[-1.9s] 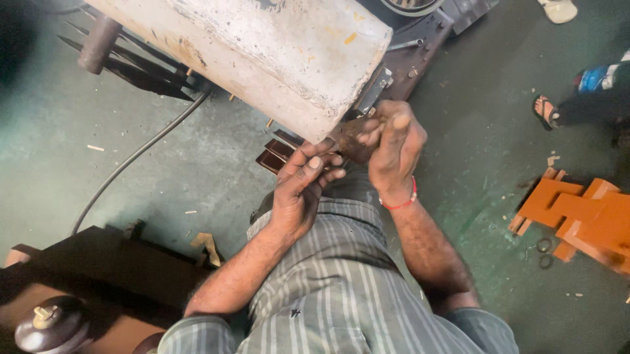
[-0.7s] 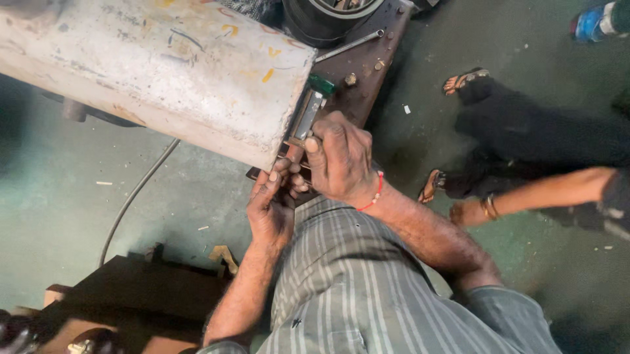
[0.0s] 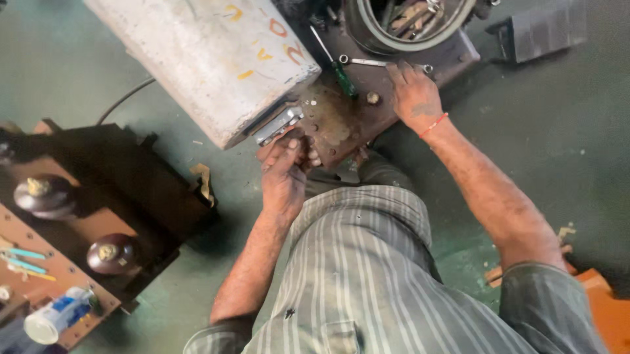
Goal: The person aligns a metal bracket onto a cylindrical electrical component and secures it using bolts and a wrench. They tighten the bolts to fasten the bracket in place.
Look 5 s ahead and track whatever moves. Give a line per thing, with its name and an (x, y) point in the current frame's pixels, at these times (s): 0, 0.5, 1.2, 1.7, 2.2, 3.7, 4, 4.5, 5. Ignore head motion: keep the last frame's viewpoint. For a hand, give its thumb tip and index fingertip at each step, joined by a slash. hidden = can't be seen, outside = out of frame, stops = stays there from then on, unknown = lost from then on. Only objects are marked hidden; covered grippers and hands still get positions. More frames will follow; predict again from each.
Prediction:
silver offset ring wrench: (384, 64) (382, 74) (351, 56) (329, 129) (298, 151) (279, 149) (269, 175) (292, 151) (250, 189)
left hand: (292, 144)/(299, 136) (302, 120)/(292, 110) (306, 119)/(297, 110) (309, 115)/(316, 107) (308, 112)/(318, 104) (280, 125)/(294, 112) (294, 139)/(322, 100) (286, 141)/(309, 111) (280, 141)/(297, 125)
right hand: (388, 89)/(383, 56) (381, 74)/(372, 58) (351, 62)/(352, 46) (379, 103)/(377, 92) (370, 112)/(362, 102) (257, 168)/(269, 147) (245, 201)/(249, 182) (399, 73)/(405, 61) (302, 120)/(306, 109)

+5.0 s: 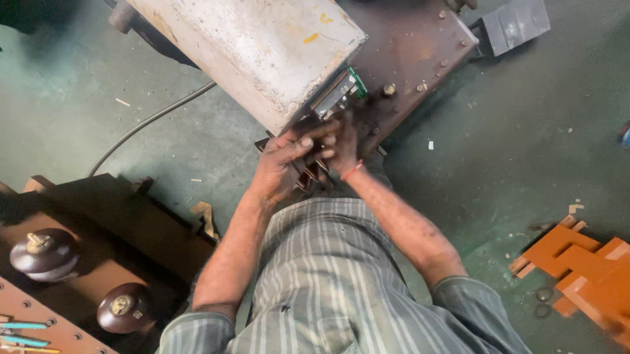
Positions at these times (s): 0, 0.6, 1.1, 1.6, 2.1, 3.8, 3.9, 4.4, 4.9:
silver offset ring wrench: (383, 108) (358, 143) (366, 70) (360, 83) (355, 154) (351, 101) (344, 101) (388, 69) (341, 103)
left hand: (304, 142)/(317, 125) (305, 139)/(333, 105) (299, 139)/(317, 107) (322, 149)/(330, 120) (312, 164)/(319, 155) (332, 121)/(287, 91) (314, 125)/(269, 89) (332, 135)/(268, 92) (324, 125)/(289, 89)
right hand: (317, 124)/(320, 111) (354, 178)/(355, 163) (397, 5)/(384, 23) (376, 83)/(360, 72) (378, 151)/(363, 142) (310, 145)/(319, 122) (283, 182)/(279, 167) outside (295, 166)/(291, 149)

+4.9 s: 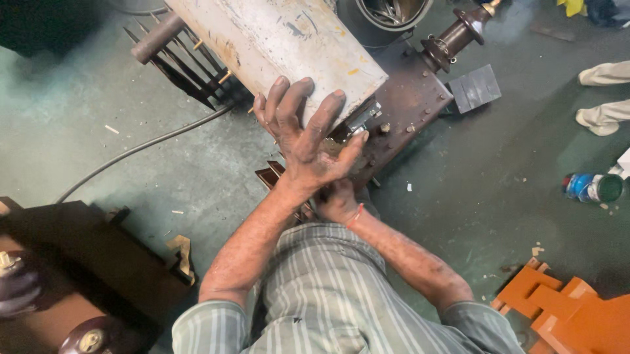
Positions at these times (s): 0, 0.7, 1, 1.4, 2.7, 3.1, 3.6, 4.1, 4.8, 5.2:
silver offset ring wrench: (359, 129) (418, 92) (397, 104) (410, 147) (439, 104) (444, 98) (409, 91) (403, 104) (369, 125) (400, 119)
left hand: (360, 138)/(338, 102) (362, 136)/(340, 102) (360, 133)/(335, 99) (352, 173)/(321, 154) (341, 132)/(353, 124) (340, 129)/(348, 127) (359, 137)/(342, 136) (356, 127)/(316, 122) (357, 135)/(309, 110) (346, 148)/(294, 110)
right hand: (312, 184)/(311, 167) (491, 24)/(472, 42) (413, 90)/(420, 81) (395, 145)/(412, 121) (432, 119)/(441, 94) (429, 112)/(445, 88) (404, 99)/(419, 73) (424, 92)/(425, 74) (308, 199)/(319, 176) (421, 130)/(428, 106)

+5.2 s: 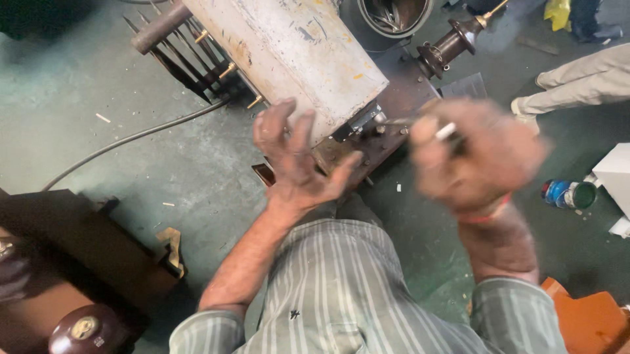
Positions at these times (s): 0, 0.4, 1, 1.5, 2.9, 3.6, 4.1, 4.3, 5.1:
silver offset ring wrench: (406, 122) (382, 122) (370, 152) (413, 96) (381, 159) (367, 143) (366, 143) (365, 141) (323, 181)
left hand: (349, 147)/(304, 109) (381, 116)/(356, 70) (334, 134)/(311, 85) (379, 121)/(354, 72) (315, 155)/(318, 155) (316, 161)/(315, 159) (316, 162)/(317, 160) (318, 163)/(320, 159) (293, 166)/(301, 160)
right hand: (424, 134)/(432, 112) (406, 90)/(420, 71) (339, 189)/(354, 184) (465, 50)/(447, 64) (372, 167)/(387, 154) (370, 143)/(383, 132) (388, 123)/(396, 129) (383, 132)/(384, 126) (285, 232)/(287, 215)

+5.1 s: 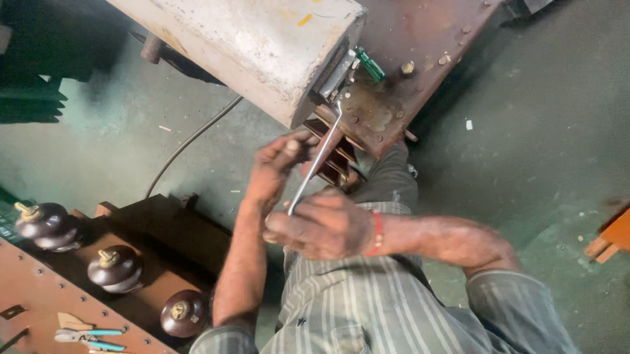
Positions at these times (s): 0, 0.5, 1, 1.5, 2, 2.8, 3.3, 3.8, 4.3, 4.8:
silver offset ring wrench: (317, 160) (364, 86) (310, 162) (393, 51) (323, 117) (290, 140) (319, 133) (342, 194) (422, 93) (376, 89)
left hand: (297, 143)/(308, 133) (339, 112)/(342, 112) (309, 126)/(326, 121) (331, 123)/(338, 126) (327, 127)/(326, 124) (305, 149)/(301, 124) (314, 146)/(319, 135) (292, 180)/(299, 168) (334, 127)/(336, 102) (311, 154)/(310, 125)
right hand: (284, 228)/(279, 210) (390, 39)/(389, 23) (281, 226)/(280, 217) outside/(431, 0) (342, 100)/(337, 109) (249, 225)/(250, 238) (267, 211)/(257, 235) (352, 183)/(338, 196) (431, 99)/(428, 84) (398, 67)/(393, 65)

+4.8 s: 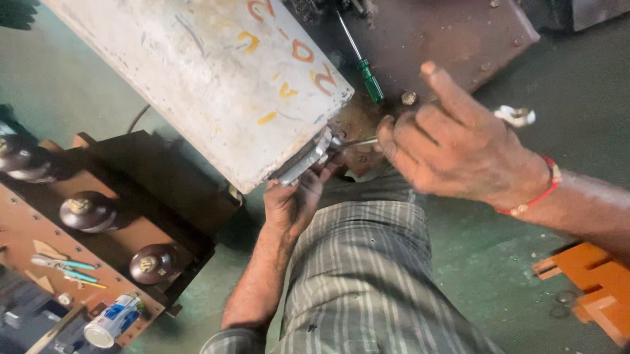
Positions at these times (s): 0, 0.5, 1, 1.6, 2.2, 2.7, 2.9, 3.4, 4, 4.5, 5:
silver offset ring wrench: (372, 142) (364, 144) (325, 158) (313, 161) (314, 198) (410, 157) (425, 119) (390, 95) (374, 117) (397, 167) (388, 127)
left hand: (293, 180)/(301, 140) (285, 167)/(299, 140) (263, 169)/(267, 135) (301, 159)/(335, 108) (322, 157)/(349, 106) (312, 151)/(334, 112) (298, 128)/(333, 114) (291, 153)/(313, 129) (283, 192)/(280, 153) (287, 193)/(286, 152) (305, 174)/(299, 128)
right hand: (401, 125)/(397, 120) (379, 143)/(402, 135) (329, 143)/(334, 138) (271, 200)/(286, 167) (279, 243)/(282, 237) (473, 175)/(491, 153) (542, 91)/(526, 76) (480, 17)/(454, 33) (404, 114)/(398, 95) (427, 163)/(407, 142) (435, 126)/(423, 96)

